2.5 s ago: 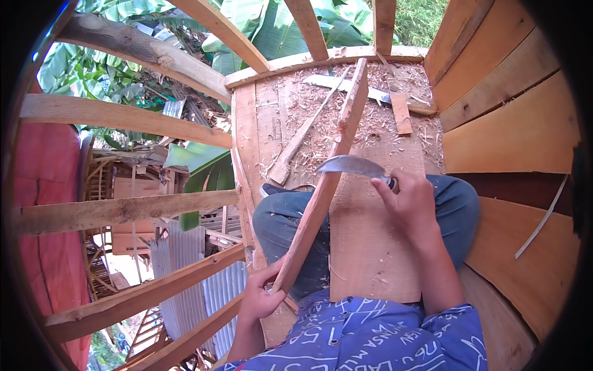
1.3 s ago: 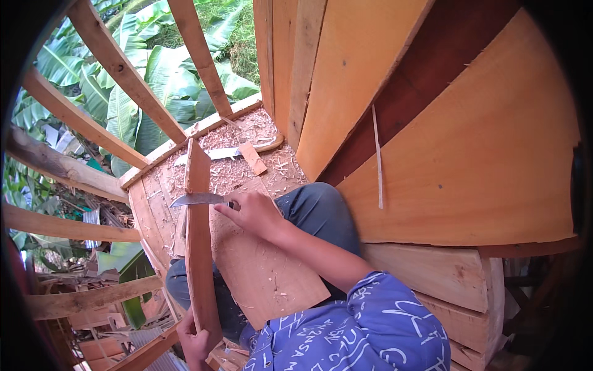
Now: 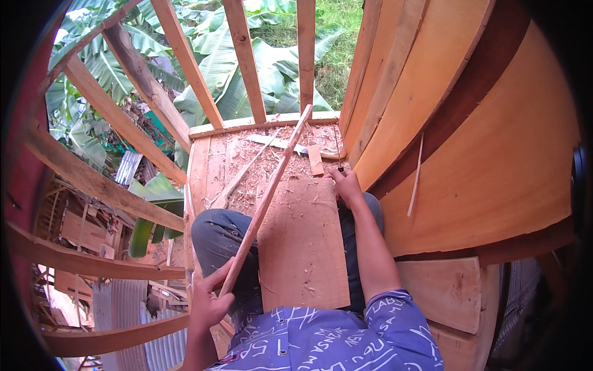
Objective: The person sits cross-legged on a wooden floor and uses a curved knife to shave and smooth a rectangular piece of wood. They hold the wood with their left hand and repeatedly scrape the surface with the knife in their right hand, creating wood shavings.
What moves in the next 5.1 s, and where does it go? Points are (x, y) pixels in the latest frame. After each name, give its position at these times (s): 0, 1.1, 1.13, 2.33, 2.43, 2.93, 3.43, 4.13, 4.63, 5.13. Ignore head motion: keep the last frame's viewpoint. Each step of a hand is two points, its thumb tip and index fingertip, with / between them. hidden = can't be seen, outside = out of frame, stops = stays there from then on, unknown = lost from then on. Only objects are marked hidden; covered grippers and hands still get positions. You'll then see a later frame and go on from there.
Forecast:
long wooden plank with notched edge: (267, 199) (262, 192) (263, 192) (272, 201) (272, 204) (278, 205) (280, 207) (283, 204) (282, 206) (273, 205)
curved knife: (339, 162) (283, 171) (284, 172) (295, 173) (283, 193) (363, 162) (290, 216) (292, 214) (313, 185) (286, 218)
left hand: (228, 296)/(232, 261) (220, 276)/(228, 251) (220, 275)/(228, 251) (219, 279)/(227, 253) (220, 281)/(228, 254) (220, 280)/(228, 255) (227, 284)/(233, 258) (230, 288)/(236, 261) (233, 293)/(236, 266) (231, 293)/(235, 266)
right hand: (328, 168)/(330, 181) (293, 185)/(297, 182) (294, 184)/(298, 182) (302, 187)/(310, 189) (297, 195)/(305, 195) (344, 181)/(345, 186) (295, 225)/(307, 228) (295, 217)/(311, 221) (307, 194)/(328, 203) (294, 216)/(314, 226)

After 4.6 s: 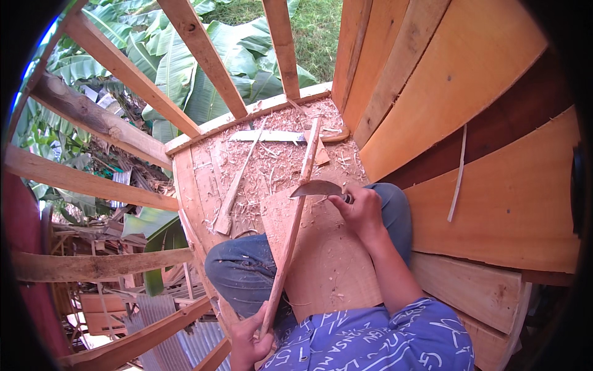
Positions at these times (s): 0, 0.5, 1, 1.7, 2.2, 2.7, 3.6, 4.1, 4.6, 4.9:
long wooden plank with notched edge: (296, 221) (285, 222) (285, 214) (293, 219) stops
curved knife: (326, 188) (304, 235) (310, 220) (316, 229) (313, 236) (382, 218) (444, 230) (451, 255) (465, 239) (470, 231)
thin white strip: (461, 173) (461, 173) (461, 173) (461, 173) (461, 173) (461, 173) (474, 181) (480, 178) stops
left hand: (270, 330)/(265, 303) (268, 331)/(263, 302) (263, 329)/(260, 302) (275, 333)/(274, 296) stops
right hand: (322, 203)/(347, 205) (314, 235)/(336, 234) (315, 229)/(335, 229) (322, 239)/(342, 237) (319, 245)/(339, 239) (381, 227)/(398, 232) (437, 236)/(440, 225) (452, 258)/(455, 242) (459, 242)/(463, 231) (460, 234)/(467, 227)

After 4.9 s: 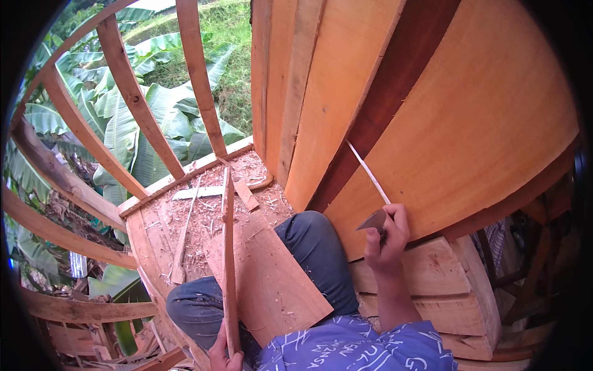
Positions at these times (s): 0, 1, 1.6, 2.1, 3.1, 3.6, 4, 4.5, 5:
curved knife: (376, 222) (399, 275) (396, 291) (300, 268) (242, 252) (259, 219) (251, 243) (241, 279) (265, 218)
left hand: (238, 355)/(228, 324) (237, 353)/(226, 321) (239, 354)/(229, 323) (239, 356)/(230, 323) (244, 356)/(230, 324) (244, 358)/(229, 327) (245, 360)/(229, 327) (252, 358)/(231, 322) (260, 360)/(235, 321)
right hand: (364, 226)/(376, 220) (387, 270)/(376, 263) (373, 285)/(368, 277) (302, 280)/(320, 273) (245, 265)/(264, 260) (261, 232)/(285, 233) (254, 247)/(278, 248) (248, 282)/(270, 275) (270, 227)/(294, 228)

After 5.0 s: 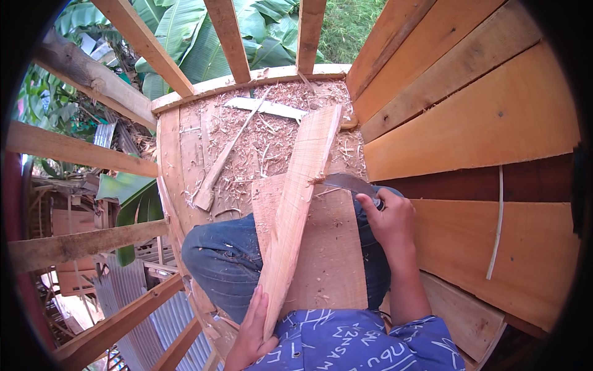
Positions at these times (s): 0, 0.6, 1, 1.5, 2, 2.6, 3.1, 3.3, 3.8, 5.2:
curved knife: (350, 183) (339, 209) (342, 203) (322, 219) (332, 203) (329, 202) (327, 212) (337, 203) (321, 241) (313, 255)
left hand: (273, 340)/(264, 292) (288, 338)/(271, 292) stops
right hand: (354, 199)/(377, 209) (334, 218)/(368, 208) (340, 221)/(366, 225) (324, 238)/(357, 235) (332, 218)/(359, 223) (331, 224)/(350, 225) (361, 262)/(344, 237) (367, 245)/(354, 225) (366, 242)/(353, 224) (345, 270)/(335, 257)

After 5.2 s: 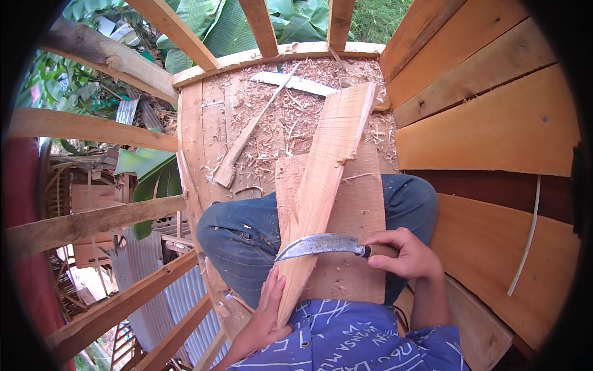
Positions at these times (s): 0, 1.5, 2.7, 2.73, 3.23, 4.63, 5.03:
long wooden plank with notched edge: (316, 190) (301, 184) (321, 193) (320, 194) hidden (312, 192) (313, 193)
curved knife: (336, 244) (355, 177) (353, 224) (354, 221) (372, 187) (336, 223) (366, 174)
left hand: (294, 326)/(284, 275) (288, 318)/(283, 277) (313, 319)/(303, 274) (314, 319)/(304, 273) unknown
right hand: (368, 264)/(359, 248) (358, 198)/(386, 209) (361, 235)/(400, 240) (363, 233)/(402, 238) (376, 198)/(422, 202) (362, 253)/(368, 244) (399, 212)/(390, 206)

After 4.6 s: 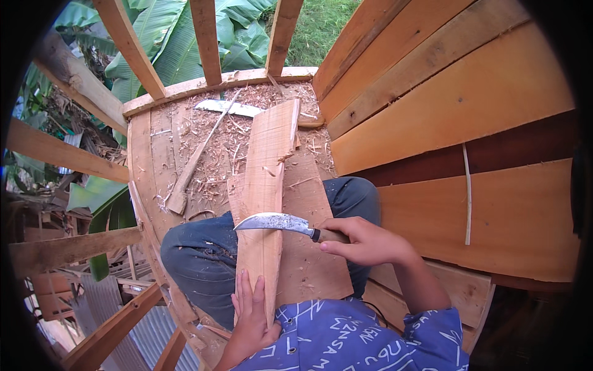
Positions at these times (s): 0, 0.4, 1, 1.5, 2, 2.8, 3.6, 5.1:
long wooden plank with notched edge: (262, 204) (263, 205) (265, 205) (266, 206) (266, 206) (266, 207) (243, 204) (245, 211)
curved knife: (290, 224) (309, 177) (314, 175) (313, 175) (304, 192) (320, 178) (264, 240) (320, 185)
right hand: (320, 244)/(323, 238) (344, 202)/(335, 201) (342, 204)/(342, 189) (340, 199)/(334, 198) (339, 206)/(335, 199) (341, 210)/(336, 209) (286, 255)/(300, 255) (330, 205)/(347, 219)

